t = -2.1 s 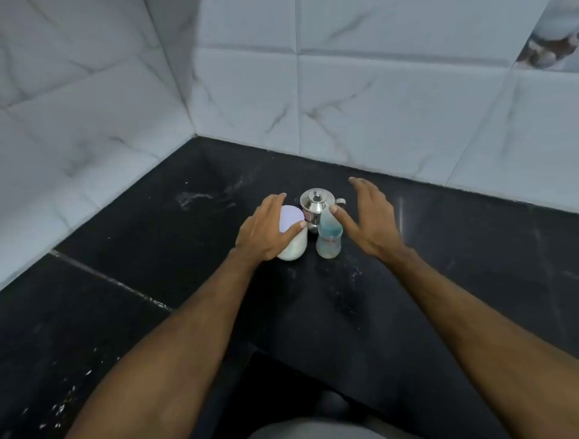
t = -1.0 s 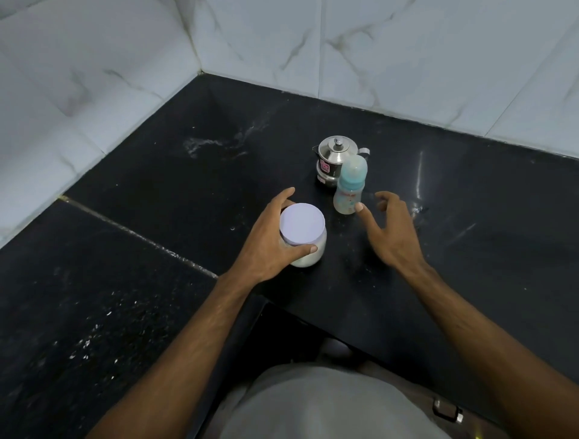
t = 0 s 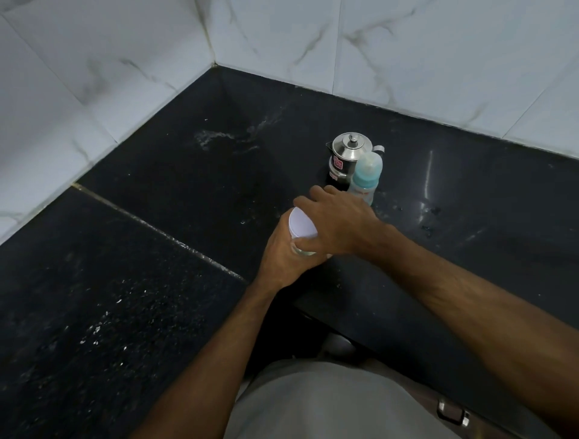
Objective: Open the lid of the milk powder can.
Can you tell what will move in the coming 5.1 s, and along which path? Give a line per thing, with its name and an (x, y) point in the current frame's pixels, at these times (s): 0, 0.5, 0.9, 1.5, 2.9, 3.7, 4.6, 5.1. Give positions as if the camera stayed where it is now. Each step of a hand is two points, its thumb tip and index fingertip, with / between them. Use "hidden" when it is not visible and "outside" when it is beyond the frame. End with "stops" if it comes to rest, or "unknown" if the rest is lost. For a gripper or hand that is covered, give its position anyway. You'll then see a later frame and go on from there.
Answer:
left hand: (331, 253)/(305, 211) (328, 259)/(307, 214) (329, 259)/(303, 209) (319, 256)/(299, 218) (328, 264)/(304, 213) stops
right hand: (292, 238)/(290, 195) (303, 247)/(280, 211) (299, 243)/(291, 194) (305, 252)/(281, 195) (297, 245)/(296, 193) (297, 246)/(292, 189) (297, 248)/(294, 186) (297, 245)/(295, 181)

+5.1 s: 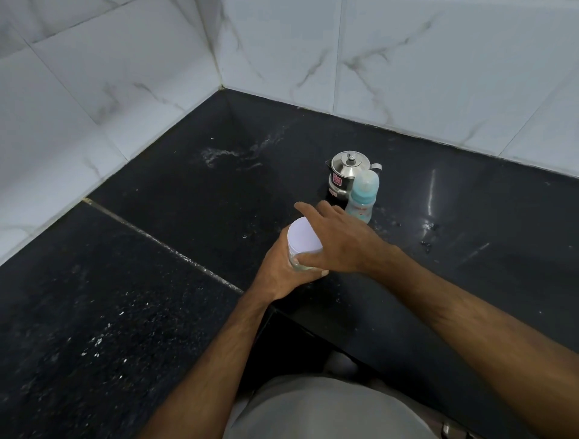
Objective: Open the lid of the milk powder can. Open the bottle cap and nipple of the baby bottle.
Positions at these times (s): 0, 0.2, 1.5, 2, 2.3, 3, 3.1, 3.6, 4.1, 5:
clear milk powder jar: (299, 262) (301, 261) (301, 262) (310, 247) stops
lavender jar lid: (306, 236) (306, 237) (306, 238) (348, 240) (360, 283) (358, 298) stops
clear baby bottle: (359, 211) (359, 211) (359, 211) (359, 211) (359, 211) (359, 211) (359, 211) (359, 211) (381, 217) (381, 243)
clear dome bottle cap: (365, 183) (365, 183) (365, 183) (365, 183) (365, 183) (365, 183) (365, 183) (365, 183) (383, 185) (395, 216)
teal bottle ring with nipple: (364, 196) (364, 196) (364, 196) (364, 196) (364, 196) (364, 196) (364, 196) (364, 196) (382, 198) (389, 229)
left hand: (326, 275)/(299, 225) (322, 272)/(300, 227) (325, 272)/(305, 231) (327, 274)/(307, 225) (325, 275)/(305, 225) (324, 276)/(298, 220) (320, 260)/(297, 215) (372, 210)/(357, 172) (393, 207)/(377, 179) (404, 245)/(386, 217)
right hand: (295, 259)/(294, 197) (304, 265)/(287, 202) (301, 265)/(291, 216) (337, 265)/(346, 215) (350, 307)/(369, 267) (353, 312)/(371, 262) (362, 297)/(379, 255) (388, 218)/(407, 187) (398, 207)/(411, 181) (376, 230)/(388, 200)

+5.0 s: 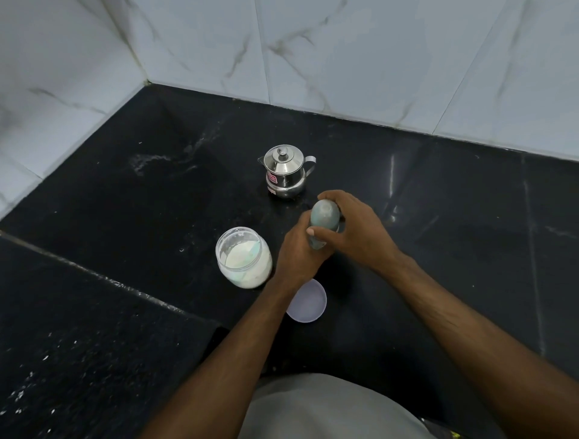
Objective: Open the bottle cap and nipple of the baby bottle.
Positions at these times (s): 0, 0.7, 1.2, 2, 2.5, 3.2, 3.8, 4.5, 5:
clear baby bottle: (318, 242) (323, 239) (323, 240) (320, 241) (324, 247) (331, 256) (325, 250) (320, 244) (318, 248)
clear dome bottle cap: (325, 214) (329, 189) (380, 201) (386, 215) stops
left hand: (341, 241)/(322, 213) (340, 240)/(324, 218) (339, 242)/(324, 216) (338, 239)/(326, 221) (331, 235)/(322, 217) (343, 254)/(343, 225) (337, 244)/(330, 224) (340, 249)/(330, 224) (338, 249)/(322, 224)
right hand: (308, 230)/(319, 196) (316, 203)/(325, 174) (366, 208)/(380, 186) (321, 219)/(335, 190) (298, 223)/(315, 194) (315, 247)/(304, 221) (301, 229)/(315, 202) (304, 243)/(317, 212) (308, 244)/(318, 214)

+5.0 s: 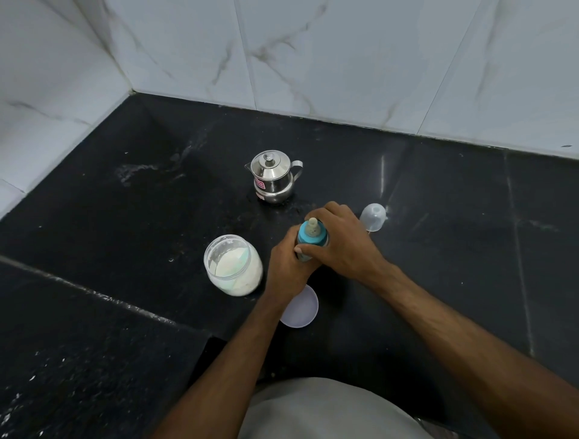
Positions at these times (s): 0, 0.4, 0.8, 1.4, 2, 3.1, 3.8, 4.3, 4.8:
teal bottle ring with nipple: (312, 231) (314, 232) (313, 231) (313, 232) (313, 232) (313, 232) (313, 232) (315, 229) (368, 229)
right hand: (297, 249)/(306, 218) (306, 254)/(297, 217) (302, 248)/(304, 207) (301, 257)/(308, 205) (300, 246)/(312, 212) (300, 253)/(309, 213) (303, 254)/(303, 219) (302, 244)/(307, 217) (361, 246)/(363, 207)

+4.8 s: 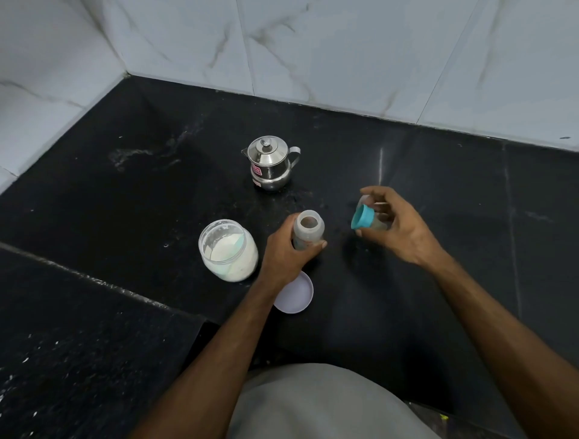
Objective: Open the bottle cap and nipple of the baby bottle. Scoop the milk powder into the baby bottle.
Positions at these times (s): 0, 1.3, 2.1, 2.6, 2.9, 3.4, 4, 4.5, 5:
clear baby bottle: (308, 233) (294, 233) stops
teal bottle ring with nipple: (365, 216) (370, 263) stops
pale green measuring scoop: (237, 245) (237, 245) (237, 245) (229, 250) (229, 254) (224, 261) (212, 257) (215, 260) (216, 246)
left hand: (326, 243)/(311, 219) (308, 267)/(284, 227) (232, 268)/(205, 276) (247, 273)/(216, 227) (250, 275)/(216, 229) (251, 279)/(217, 234) stops
right hand: (358, 234)/(361, 194) (330, 237)/(337, 224) (238, 231)/(232, 227) (238, 235)/(222, 236) (235, 241)/(238, 233) (227, 243)/(231, 238) (215, 244)/(216, 239) (220, 252)/(220, 252) (235, 232)/(235, 229)

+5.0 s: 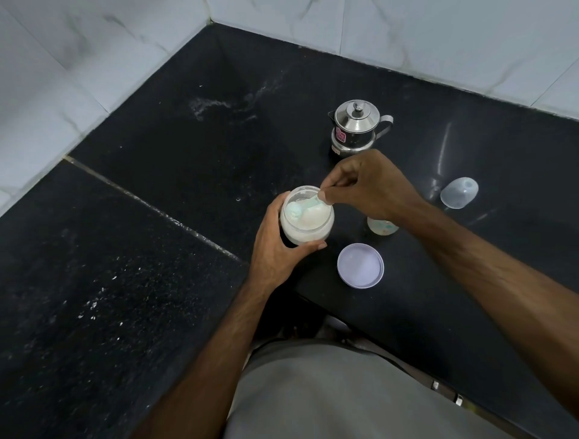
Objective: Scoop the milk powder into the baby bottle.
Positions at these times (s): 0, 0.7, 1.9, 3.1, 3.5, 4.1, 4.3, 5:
clear baby bottle: (383, 224) (383, 224) (383, 224) (417, 219) (413, 218) (411, 217) (409, 217) (405, 215)
pale green measuring scoop: (302, 206) (300, 219) (316, 187) (414, 181) (414, 191) (405, 197) (399, 198) (401, 195)
left hand: (326, 244)/(293, 195) (326, 244)/(293, 194) (322, 234)/(281, 191) (410, 224)/(378, 190) (409, 221)/(382, 188) (408, 222)/(386, 191) stops
right hand: (322, 195)/(323, 193) (298, 206)/(298, 202) (341, 177)/(340, 178) (452, 177)/(451, 177) (448, 187)/(451, 184) (426, 202)/(420, 194) (415, 200)/(402, 188) (412, 195)/(403, 188)

